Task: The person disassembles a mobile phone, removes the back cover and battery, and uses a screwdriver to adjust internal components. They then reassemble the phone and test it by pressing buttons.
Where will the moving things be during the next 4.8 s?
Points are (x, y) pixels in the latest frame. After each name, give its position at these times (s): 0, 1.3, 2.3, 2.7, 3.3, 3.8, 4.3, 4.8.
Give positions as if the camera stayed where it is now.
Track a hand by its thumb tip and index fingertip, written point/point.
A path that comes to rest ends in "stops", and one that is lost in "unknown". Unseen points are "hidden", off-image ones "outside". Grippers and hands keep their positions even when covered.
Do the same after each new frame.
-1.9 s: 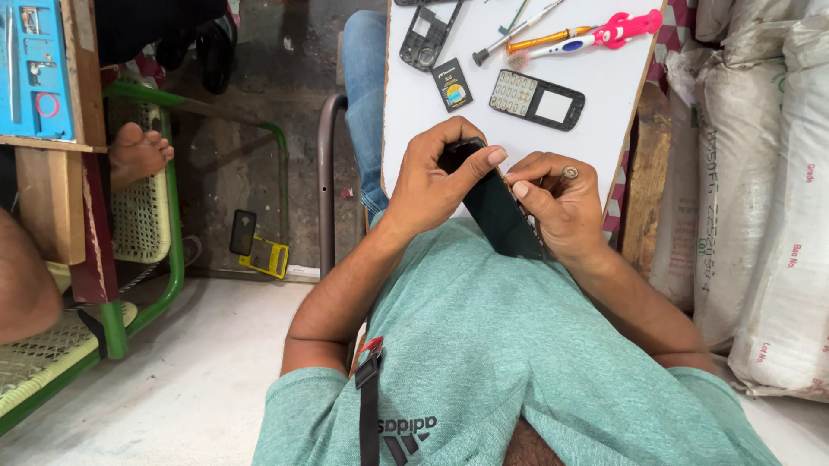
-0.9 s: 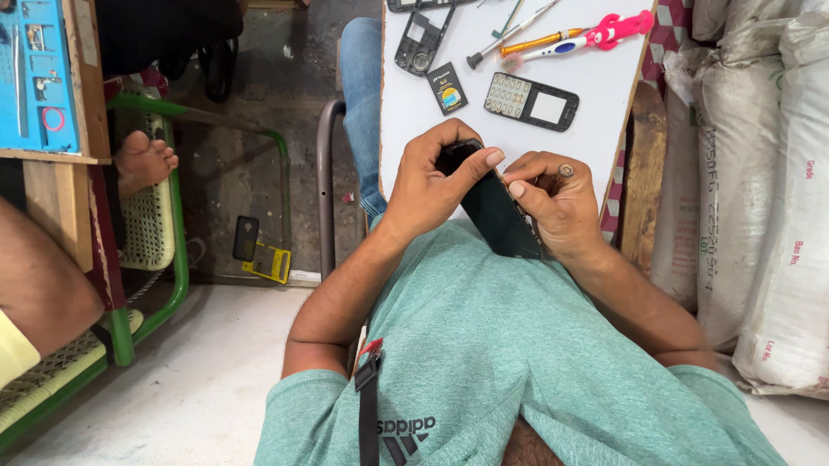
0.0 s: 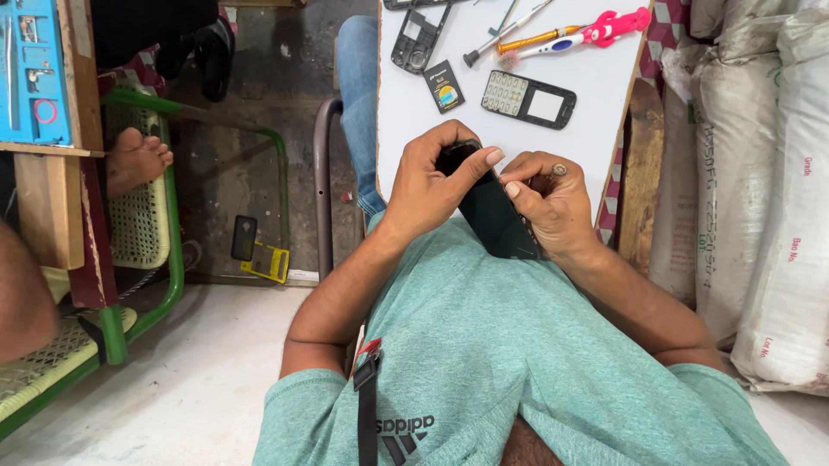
black Redmi smartphone: (488, 203) (492, 207) (498, 210) (497, 210) (498, 216) stops
left hand: (496, 154)/(479, 162) (498, 160)/(484, 165) (508, 165)/(489, 168) (508, 166)/(489, 169) (508, 168)/(493, 169) (512, 170)/(493, 171) stops
right hand: (509, 185)/(506, 183) (512, 188)/(506, 186) (511, 183)/(505, 184) (508, 185)/(503, 182) (513, 181)/(514, 175) (514, 179)/(514, 173) (517, 179)/(516, 171) (521, 176)/(525, 173)

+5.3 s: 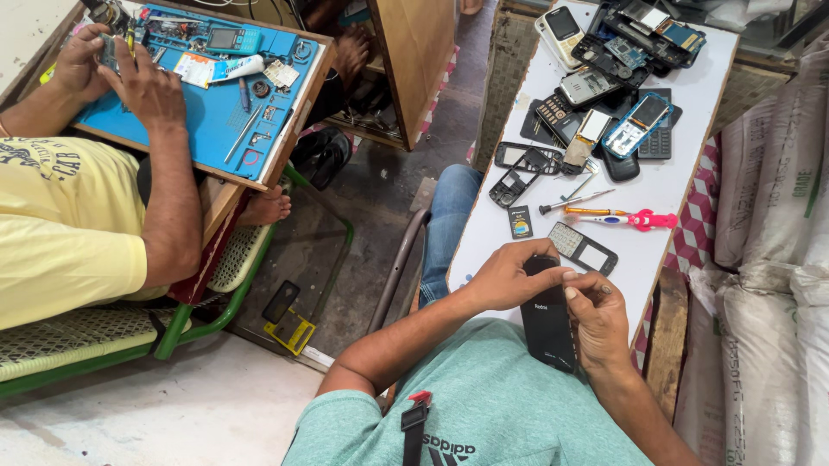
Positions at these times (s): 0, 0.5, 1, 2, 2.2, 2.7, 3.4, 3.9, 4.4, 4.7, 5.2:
right hand: (568, 289)/(571, 288) (550, 284)/(549, 286) (566, 285)/(568, 286) (565, 286)/(568, 287) (566, 286)/(569, 288) (568, 286)/(570, 285) (568, 285)/(570, 286) (566, 285)/(569, 285) (566, 285)/(568, 284) (567, 286)/(564, 281) (571, 298)/(558, 290)

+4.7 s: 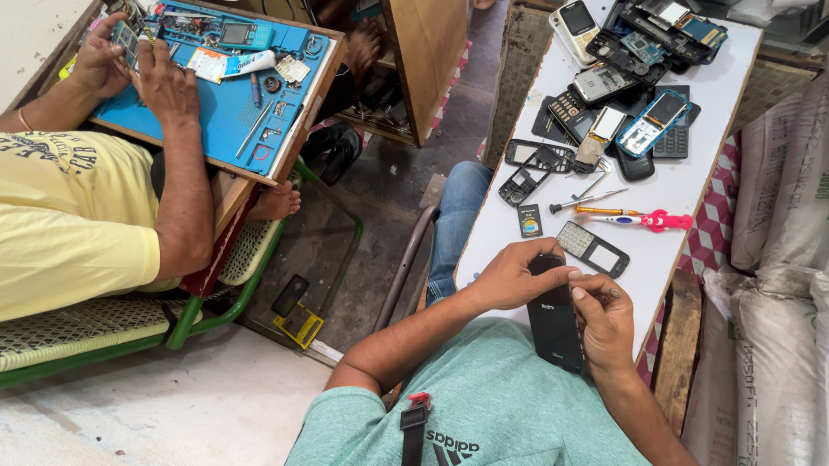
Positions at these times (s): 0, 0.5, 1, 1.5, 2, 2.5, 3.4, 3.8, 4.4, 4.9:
black Redmi smartphone: (553, 316) (548, 315) (546, 316) (544, 317) (542, 318) (541, 316) (540, 314) (541, 315) (558, 301) (555, 295)
left hand: (576, 277)/(560, 273) (568, 276)/(552, 274) (556, 290)/(548, 284) (546, 298)/(537, 289) (540, 297)/(533, 289) (539, 294)/(534, 286) (543, 292)/(538, 285) (541, 293)/(537, 285) (513, 272)/(512, 246) (491, 260)/(479, 230)
right hand: (575, 291)/(572, 285) (578, 303)/(565, 295) (558, 355)/(537, 311) (546, 358)/(527, 315) (543, 357)/(525, 317) (545, 354)/(524, 318) (552, 350)/(527, 320) (549, 350)/(528, 319) (548, 342)/(572, 296) (554, 331)/(583, 282)

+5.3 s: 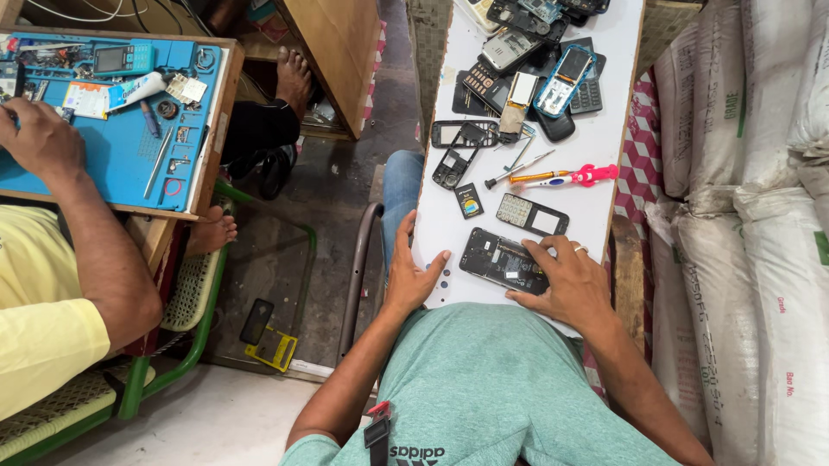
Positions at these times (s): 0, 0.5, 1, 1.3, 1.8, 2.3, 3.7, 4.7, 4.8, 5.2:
left hand: (448, 253)/(411, 209) (445, 252)/(412, 208) (455, 266)/(446, 226) (469, 285)/(467, 231) (475, 295)/(476, 237) (477, 292)/(476, 235) (474, 294)/(475, 233) (474, 296)/(475, 241) (475, 296)/(475, 241) (482, 289)/(474, 234)
right hand: (511, 300)/(527, 245) (506, 297)/(526, 245) (502, 295)/(525, 245) (506, 297)/(526, 246) (508, 302)/(523, 251) (507, 299)/(523, 247) (510, 283)/(524, 254) (512, 279)/(522, 256) (513, 279)/(522, 255) (521, 272)/(536, 247)

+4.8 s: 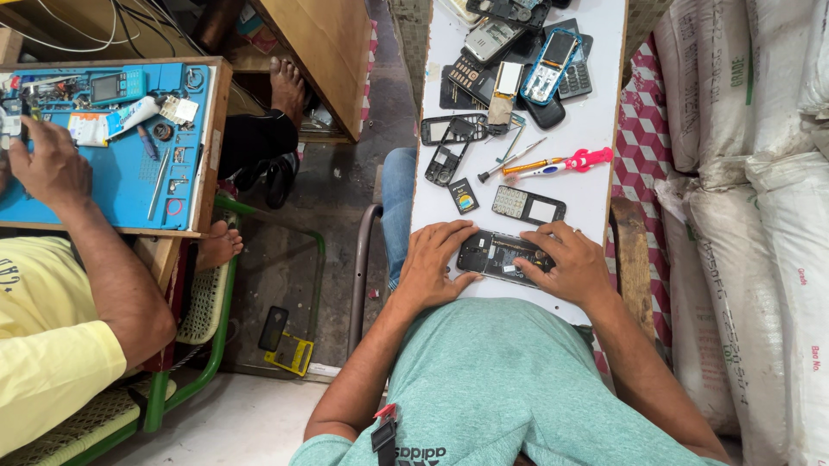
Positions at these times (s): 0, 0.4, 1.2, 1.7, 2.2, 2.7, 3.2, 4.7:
black Redmi smartphone: (505, 258) (510, 249) (518, 223) (518, 217) (517, 215) (518, 215) (514, 214) (510, 214)
left hand: (478, 283)/(474, 227) (484, 276)/(473, 221) (493, 258)/(478, 213) (488, 253)/(475, 216) stops
right hand: (516, 264)/(525, 238) (524, 255)/(537, 229) (536, 251)/(536, 222) (529, 251)/(541, 213) (562, 237)/(553, 225) (554, 236)/(547, 225) (515, 254)/(515, 234) (506, 249)/(493, 230)

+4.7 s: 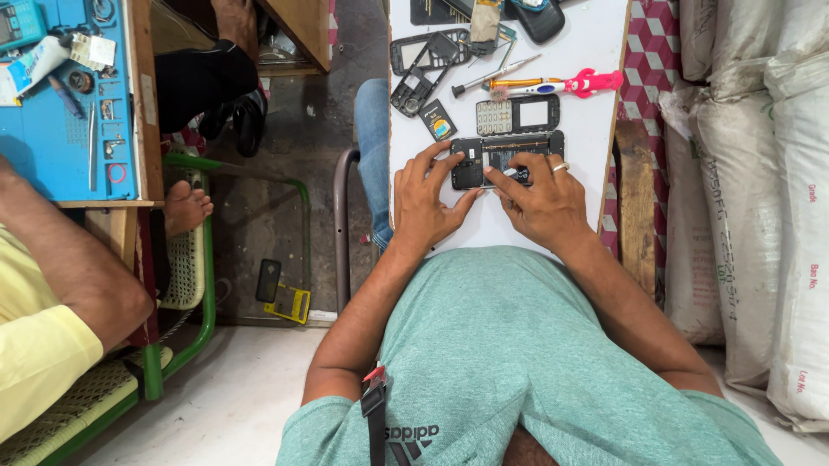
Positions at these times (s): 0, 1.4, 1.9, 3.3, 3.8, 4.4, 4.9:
black Redmi smartphone: (506, 160) (523, 171) stops
black plastic phone housing frames: (425, 67) (447, 64) (432, 64) (502, 169) (518, 162) (494, 202) (497, 203)
left hand: (478, 195)/(461, 156) (436, 95)/(426, 58) (426, 83)/(413, 60) (481, 169)/(476, 144) (481, 184)/(474, 147) (470, 202)/(476, 174) (478, 195)/(490, 172)
right hand: (501, 191)/(487, 172) (509, 200)/(508, 183) (511, 200)/(510, 183) (504, 202)/(530, 158) (515, 195)/(541, 148) (512, 225)/(518, 180) (510, 228)/(515, 183)

